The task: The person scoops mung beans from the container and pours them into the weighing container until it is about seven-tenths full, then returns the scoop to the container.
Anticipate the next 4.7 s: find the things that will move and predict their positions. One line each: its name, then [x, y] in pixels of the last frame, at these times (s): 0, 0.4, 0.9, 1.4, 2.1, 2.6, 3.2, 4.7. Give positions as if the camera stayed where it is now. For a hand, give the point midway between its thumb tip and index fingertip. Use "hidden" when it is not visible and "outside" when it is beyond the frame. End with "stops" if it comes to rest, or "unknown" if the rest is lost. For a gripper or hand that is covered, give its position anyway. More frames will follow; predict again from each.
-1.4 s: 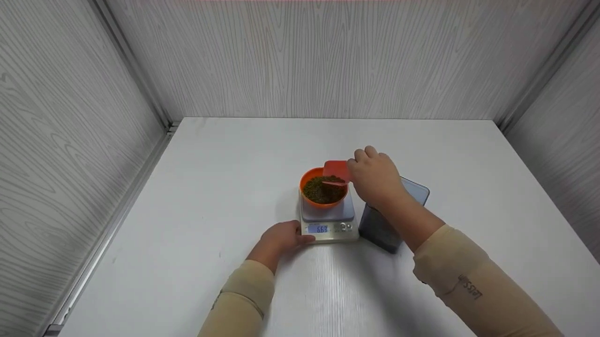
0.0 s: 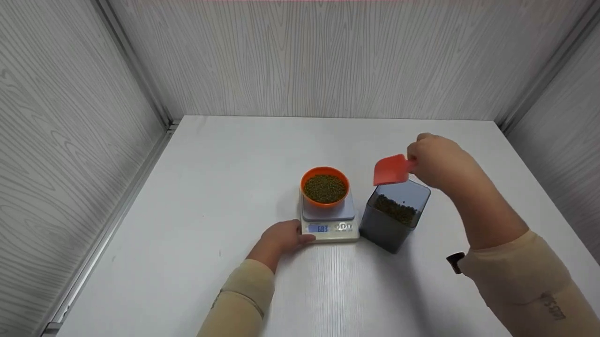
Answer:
red plastic scoop: hidden [405, 206] [398, 225] [394, 217] [386, 211] [391, 205] [401, 200] [415, 190]

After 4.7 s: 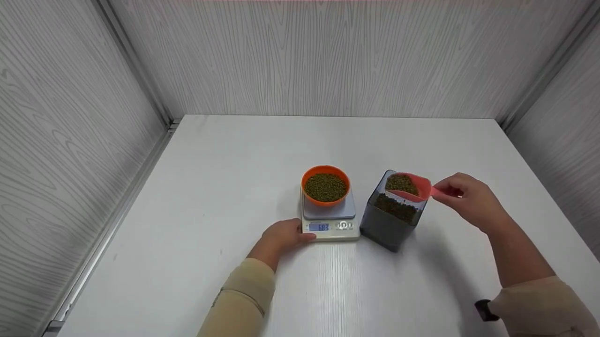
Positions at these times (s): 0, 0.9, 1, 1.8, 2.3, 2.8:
red plastic scoop: [416, 188] [365, 179] [365, 179] [357, 171] [348, 171] [337, 171]
right hand: [427, 188] [375, 178] [374, 178] [367, 169] [358, 168] [348, 168]

